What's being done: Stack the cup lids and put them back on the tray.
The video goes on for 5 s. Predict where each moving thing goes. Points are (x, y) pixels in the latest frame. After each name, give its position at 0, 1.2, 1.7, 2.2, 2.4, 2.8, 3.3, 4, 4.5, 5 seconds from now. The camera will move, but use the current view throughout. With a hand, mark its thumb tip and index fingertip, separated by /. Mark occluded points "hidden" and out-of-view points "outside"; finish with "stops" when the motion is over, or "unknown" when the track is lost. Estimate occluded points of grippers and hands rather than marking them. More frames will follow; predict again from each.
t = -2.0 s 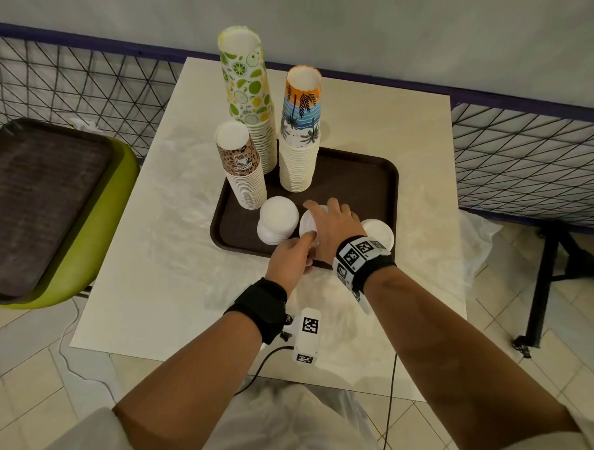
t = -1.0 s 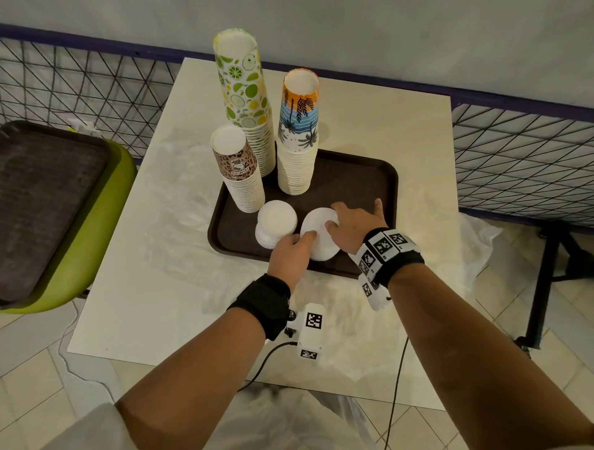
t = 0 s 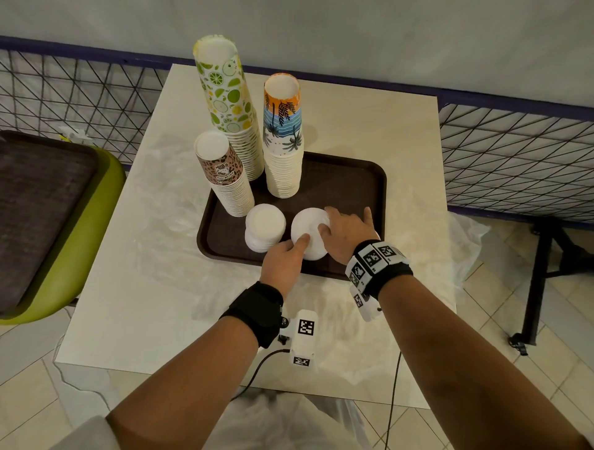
stack of large white lids: (311, 232) (334, 208) (336, 206) (331, 205) (332, 208) (348, 220) (356, 230) (360, 230) (360, 238) (364, 240)
short stack of white lids: hidden (351, 251) (338, 251) (338, 246) (334, 246) (316, 240) stops
left hand: (310, 232)/(312, 249) (331, 210)/(328, 230) (338, 239)/(325, 245) (357, 262)/(322, 240) (351, 263)/(320, 239) (335, 256)/(300, 230) (336, 250)/(295, 215) (352, 282)/(335, 267) (356, 238)/(350, 243) (361, 239)/(355, 249)
right hand: (323, 222)/(328, 208) (350, 250)/(360, 229) (369, 237)/(370, 223) (315, 212)/(329, 171) (320, 216)/(322, 187) (341, 225)/(340, 198) (344, 238)/(355, 196) (362, 213)/(375, 198) (360, 228)/(366, 215) (372, 232)/(376, 217)

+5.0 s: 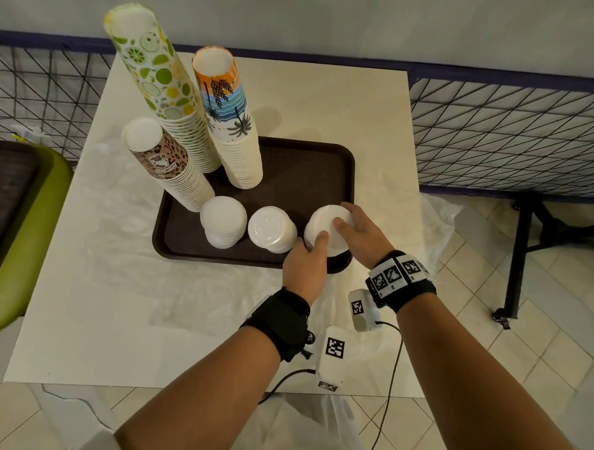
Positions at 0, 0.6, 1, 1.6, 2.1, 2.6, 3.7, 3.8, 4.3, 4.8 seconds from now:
stack of large white lids: (329, 229) (327, 229) (327, 228) (332, 224) (332, 224) (332, 224) (332, 224) (332, 224) (324, 229) (341, 229)
short stack of white lids: (272, 229) (272, 229) (272, 229) (268, 231) (264, 227) (266, 226) (260, 231) (260, 232) (266, 230) (266, 225)
left hand: (324, 229)/(321, 238) (324, 230)/(325, 252) (317, 253)/(315, 273) (260, 243)/(259, 242) (259, 234)/(265, 246) (262, 228)/(270, 240) (227, 248)/(230, 267) (221, 245)/(221, 266) (265, 236)/(268, 257) (199, 233)/(199, 258)
right hand: (337, 219)/(342, 203) (332, 220)/(338, 202) (340, 208)/(350, 189) (266, 209)/(275, 200) (267, 227)/(282, 213) (279, 225)/(285, 217) (272, 216)/(268, 192) (277, 215)/(270, 189) (327, 218)/(338, 200) (270, 195)/(274, 168)

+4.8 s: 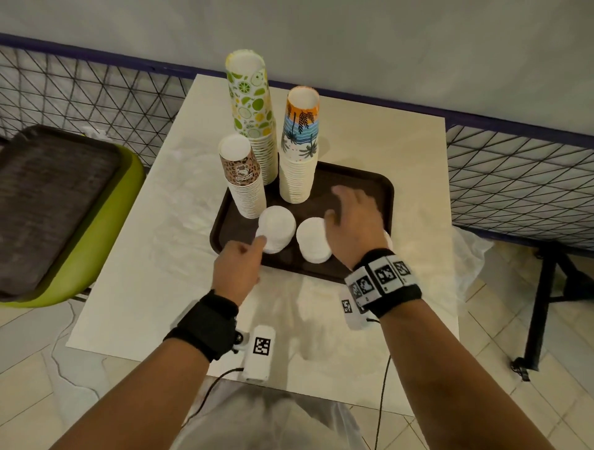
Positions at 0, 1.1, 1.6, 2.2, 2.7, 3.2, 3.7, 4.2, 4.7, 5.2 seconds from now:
stack of small white lids: (276, 228) (243, 227) (251, 227) (253, 225) (252, 227) (250, 226) (253, 226) stops
left hand: (263, 234)/(257, 256) (239, 222)/(238, 240) (242, 221)/(238, 238) (247, 219)/(251, 223) (248, 223)/(248, 226) (247, 224)/(246, 229) (249, 218)/(246, 228) (242, 210)/(246, 216) (248, 210)/(248, 224) (246, 212)/(246, 227)
right hand: (330, 209)/(335, 187) (252, 229)/(263, 212) (264, 226)/(266, 235) (259, 221)/(269, 213) (262, 214)/(263, 212) (264, 213)/(267, 215) (259, 216)/(263, 225) (258, 214)/(269, 222) stops

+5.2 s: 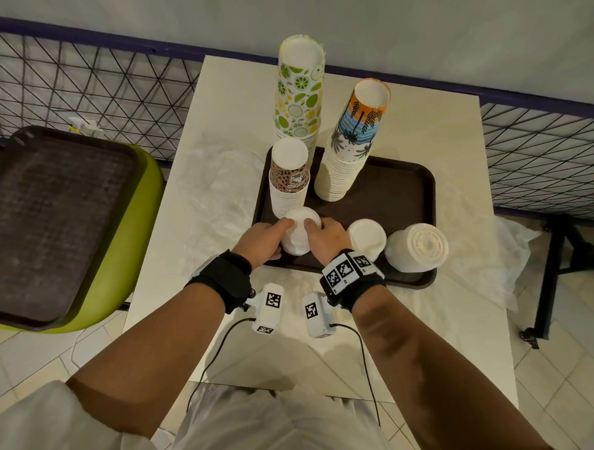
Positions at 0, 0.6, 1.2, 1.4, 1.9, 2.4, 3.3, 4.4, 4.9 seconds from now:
stack of large white lids: (417, 248) (417, 248) (417, 248) (417, 248) (417, 248) (417, 248) (417, 248) (416, 248) (404, 246)
short stack of white lids: (366, 238) (366, 238) (362, 239) (362, 240) (361, 239) (351, 238) stops
left hand: (291, 218)/(288, 233) (298, 252)/(294, 259) (355, 236)/(356, 248) (357, 240)/(354, 253) (351, 248)/(359, 253) (352, 239)/(353, 247) (356, 238)/(355, 250) (415, 254)/(384, 246) (407, 247)/(398, 249)
right hand: (307, 217)/(313, 223) (364, 225)/(364, 206) (360, 244)/(366, 208) (363, 247)/(370, 212) (361, 246)/(374, 223) (358, 235)/(365, 224) (360, 233)/(362, 226) (443, 234)/(447, 220) (419, 241)/(419, 233)

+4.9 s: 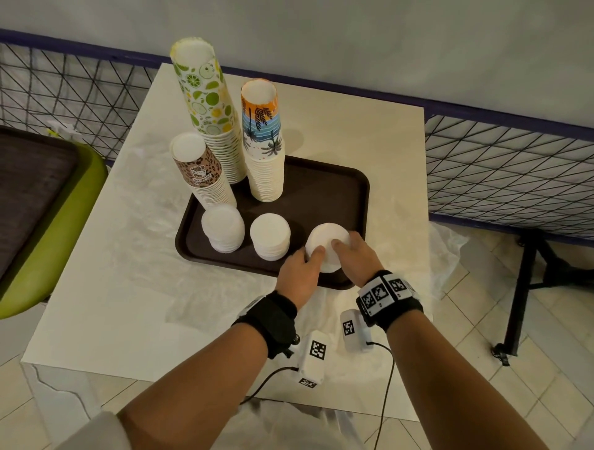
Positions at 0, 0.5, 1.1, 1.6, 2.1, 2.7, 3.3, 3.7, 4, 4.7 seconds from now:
leopard-print paper cup stack: (202, 174) (202, 174) (202, 174) (202, 174) (206, 172) (248, 171) (239, 171) (236, 170) (228, 167) (224, 166)
palm-beach paper cup stack: (264, 142) (264, 142) (264, 142) (264, 142) (264, 146) (304, 141) (306, 143) (292, 146) (284, 152) (272, 153)
left hand: (321, 245)/(321, 249) (318, 243)/(320, 251) (299, 268)/(292, 279) (201, 168)/(157, 129) (205, 174)/(184, 138) (246, 169)/(237, 132) (246, 170)/(231, 135) (244, 172)/(226, 136) (238, 174)/(216, 131) (236, 176)/(220, 136)
right hand: (335, 240)/(343, 234) (332, 237)/(340, 232) (355, 223)/(369, 203) (260, 136)/(294, 84) (250, 134)/(275, 101) (295, 128)/(324, 100) (301, 143)/(325, 104) (283, 151)/(307, 121) (275, 161)/(303, 127) (182, 92)/(179, 42)

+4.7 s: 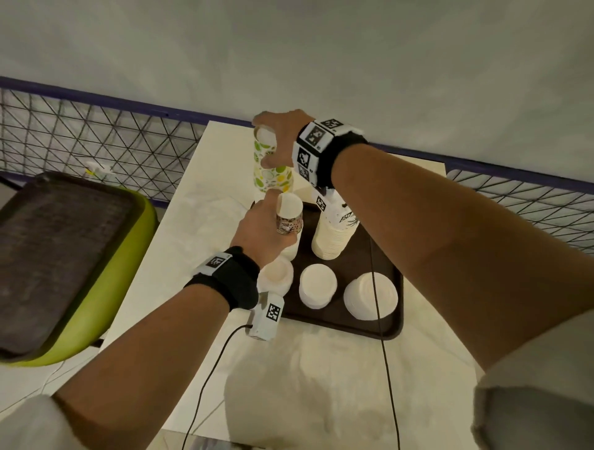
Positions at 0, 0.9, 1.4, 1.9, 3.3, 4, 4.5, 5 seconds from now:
leopard-print paper cup stack: (289, 225) (269, 233) stops
palm-beach paper cup stack: (339, 221) (339, 221) (341, 215) (333, 220) (331, 224) (338, 217) (344, 201) (341, 200)
citrus-print paper cup stack: (273, 176) (308, 185) (314, 191) (318, 188) (363, 200) (396, 211) (402, 212) (396, 213)
left hand: (296, 233)/(282, 197) (284, 207)/(248, 148) (328, 174)/(334, 131) (331, 165)/(335, 126) (337, 212)/(332, 184) (346, 212)/(344, 174) (350, 196)/(345, 156) (302, 201)/(284, 144)
right hand: (260, 163)/(257, 122) (323, 163)/(345, 106) (343, 204)/(356, 169) (332, 209)/(353, 167) (363, 175)/(354, 147) (399, 204)/(417, 161) (397, 206)/(426, 163) (397, 165)/(424, 113)

